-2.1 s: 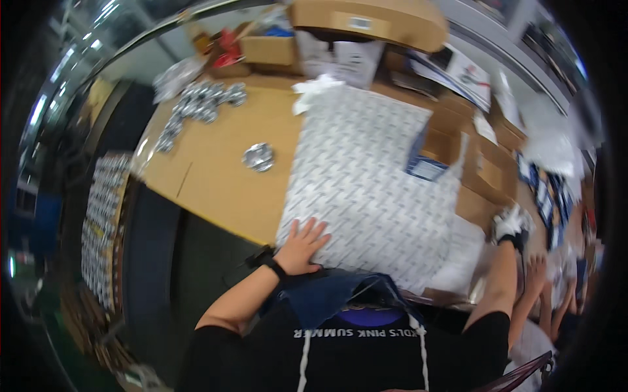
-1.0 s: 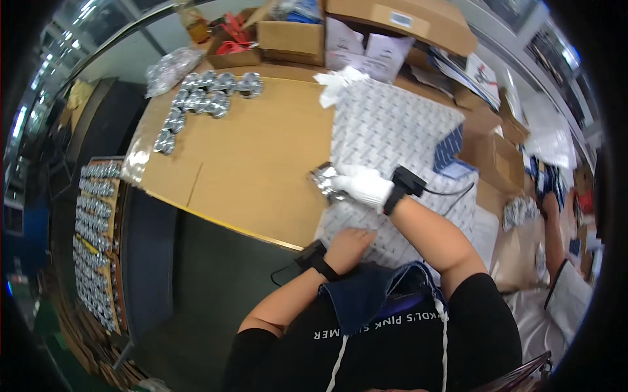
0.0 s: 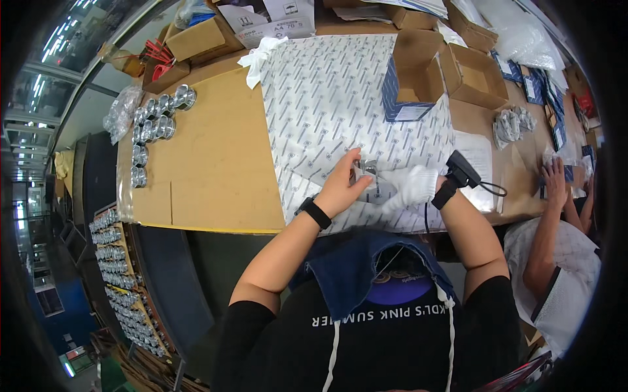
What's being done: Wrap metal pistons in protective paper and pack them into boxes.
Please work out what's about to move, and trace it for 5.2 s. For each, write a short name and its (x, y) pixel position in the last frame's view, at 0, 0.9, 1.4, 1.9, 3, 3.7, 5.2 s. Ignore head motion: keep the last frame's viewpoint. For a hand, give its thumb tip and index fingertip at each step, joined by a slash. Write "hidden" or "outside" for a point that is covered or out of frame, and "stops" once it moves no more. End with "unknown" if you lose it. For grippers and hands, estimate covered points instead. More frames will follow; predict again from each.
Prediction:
silver metal piston: (368, 176) (367, 158) (363, 187) (366, 151) (401, 177) (395, 164) (478, 132)
printed wrapping paper sheet: (348, 142) (362, 159) (356, 191) (366, 155) (396, 180) (395, 164) (478, 132)
left hand: (368, 178)/(358, 149) (361, 180)/(365, 138) (353, 202)/(356, 164) (353, 175)/(340, 135) (356, 188)/(361, 179) (389, 174)/(386, 149) (391, 213)/(398, 202)
right hand: (385, 195)/(382, 184) (371, 168)/(366, 132) (375, 195)/(367, 155) (393, 158)/(388, 133) (413, 191)/(399, 151) (402, 175)/(410, 131) (228, 260)/(203, 240)

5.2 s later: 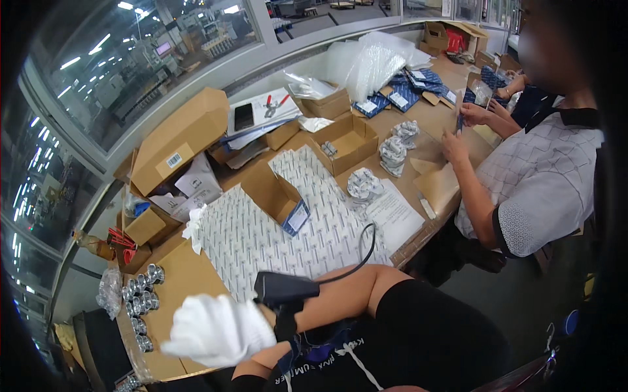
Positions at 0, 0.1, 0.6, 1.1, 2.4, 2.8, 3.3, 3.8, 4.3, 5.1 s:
left hand: (329, 293)/(331, 282) (332, 296)/(335, 285) (365, 298)/(371, 286) (379, 292)/(383, 280) unknown
right hand: (197, 350)/(180, 340) (200, 374)/(190, 367) (227, 390)/(207, 389) outside (281, 389)/outside (253, 286)/(252, 281) (308, 247)/(310, 243) (312, 248)/(315, 241) (378, 228)/(381, 222) (422, 209)/(425, 203)

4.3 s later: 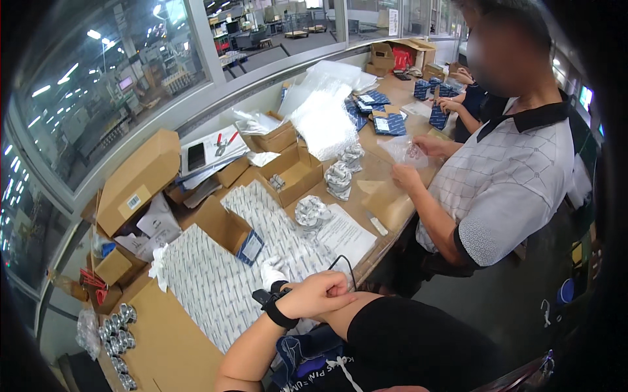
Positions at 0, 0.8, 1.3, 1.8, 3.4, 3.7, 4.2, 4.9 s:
silver metal piston: (128, 313) (128, 313) (128, 313) (128, 313) (142, 312) (183, 320) (216, 324) (260, 295)
silver metal piston: (117, 321) (117, 321) (117, 321) (117, 321) (125, 312) (160, 312) (163, 318) (163, 318)
left hand: (350, 299)/(344, 296) (353, 293)/(345, 290) (355, 286)/(346, 285) (276, 319)/(268, 318) (222, 386)/(197, 381) (221, 386)/(193, 381) (202, 384)/(182, 378) (288, 354)/(278, 333)
right hand: (330, 252)/(333, 246) (371, 228)/(374, 222) (392, 212)/(395, 205) (285, 268)/(282, 264) (133, 311)/(136, 308) (169, 305)/(173, 305) (215, 318)/(215, 311) (299, 273)/(293, 258)

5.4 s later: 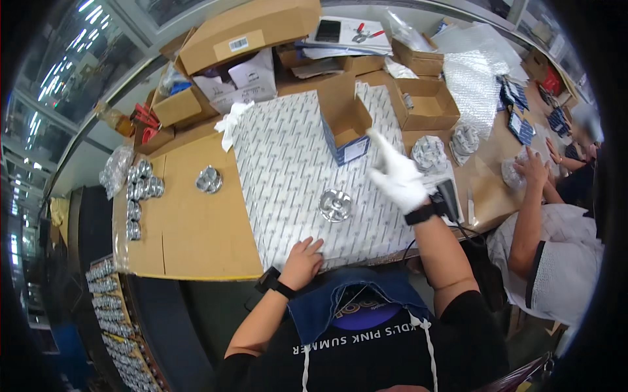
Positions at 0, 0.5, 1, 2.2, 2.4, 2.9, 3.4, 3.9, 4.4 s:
silver metal piston: (429, 154) (429, 154) (429, 154) (421, 154) (445, 147) (488, 137) stops
printed wrapping paper sheet: (429, 154) (429, 154) (429, 154) (421, 154) (445, 147) (488, 137) stops
open blue cardboard box: (346, 125) (351, 110) (352, 110) (352, 110) (352, 110) (352, 110) (352, 110) (377, 121) (425, 129)
left hand: (319, 263)/(319, 260) (315, 267)/(316, 262) (310, 269)/(312, 266) (305, 268)/(307, 263) (306, 270)/(307, 265) (303, 271)/(305, 265) (313, 266)/(315, 261) (317, 265)/(318, 261) (320, 262)/(320, 259)
right hand: (372, 170)/(375, 136) (360, 141)/(361, 129) (408, 96)/(415, 97) (412, 164)/(419, 142) (430, 156)/(441, 136) (481, 139)/(492, 124) (450, 116)/(455, 94) (388, 139)/(398, 133) (396, 178)/(405, 148)

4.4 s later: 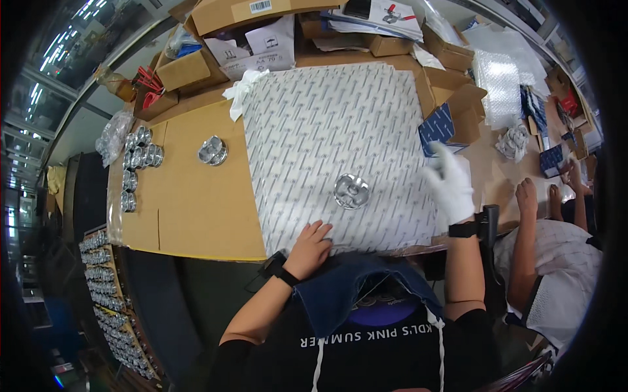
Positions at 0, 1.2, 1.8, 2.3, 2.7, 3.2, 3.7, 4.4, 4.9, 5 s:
silver metal piston: (351, 191) (358, 221) (343, 192) (337, 188) (342, 193) (346, 169) (362, 182) (373, 198) (369, 206) (368, 205)
printed wrapping paper sheet: (339, 157) (338, 162) (344, 177) (340, 191) (341, 196) (346, 172) (359, 181) (368, 193) (366, 202) (365, 201)
left hand: (327, 251)/(327, 247) (344, 237)/(342, 231) (338, 175)/(326, 164) (328, 207)/(333, 166) (335, 218)/(336, 180) (331, 186)/(322, 154) (344, 198)/(340, 160) (352, 207)/(357, 173) (352, 212)/(368, 186) (342, 214)/(356, 189)
right hand: (420, 175)/(432, 144) (360, 218)/(362, 216) (354, 201)/(360, 184) (338, 204)/(340, 179) (344, 205)/(347, 179) (369, 188)/(368, 153) (383, 194)/(366, 162) (397, 194)/(376, 166) (382, 203)/(370, 182) (387, 213)/(376, 185)

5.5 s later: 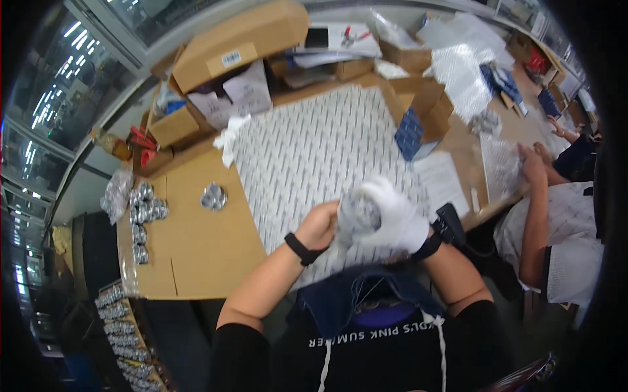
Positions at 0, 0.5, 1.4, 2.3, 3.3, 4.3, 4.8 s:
silver metal piston: (359, 213) (356, 207) (369, 221) hidden (461, 145) (455, 143) (455, 135)
printed wrapping paper sheet: (359, 213) (356, 207) (369, 221) hidden (461, 145) (455, 143) (455, 135)
open blue cardboard box: (422, 127) (422, 127) (422, 127) (420, 129) (365, 121) stops
left hand: (342, 204)/(357, 206) (354, 217)/(341, 190) (371, 235)/(362, 206) (338, 242)/(321, 216) (343, 243)/(323, 219) (338, 240)/(320, 216) (336, 239)/(319, 215)
right hand: (359, 235)/(357, 193) (358, 227)/(361, 171) (381, 227)/(378, 204) (444, 121)/(450, 111) (399, 129)/(402, 122) (451, 132)/(468, 123) (444, 140)/(458, 120)

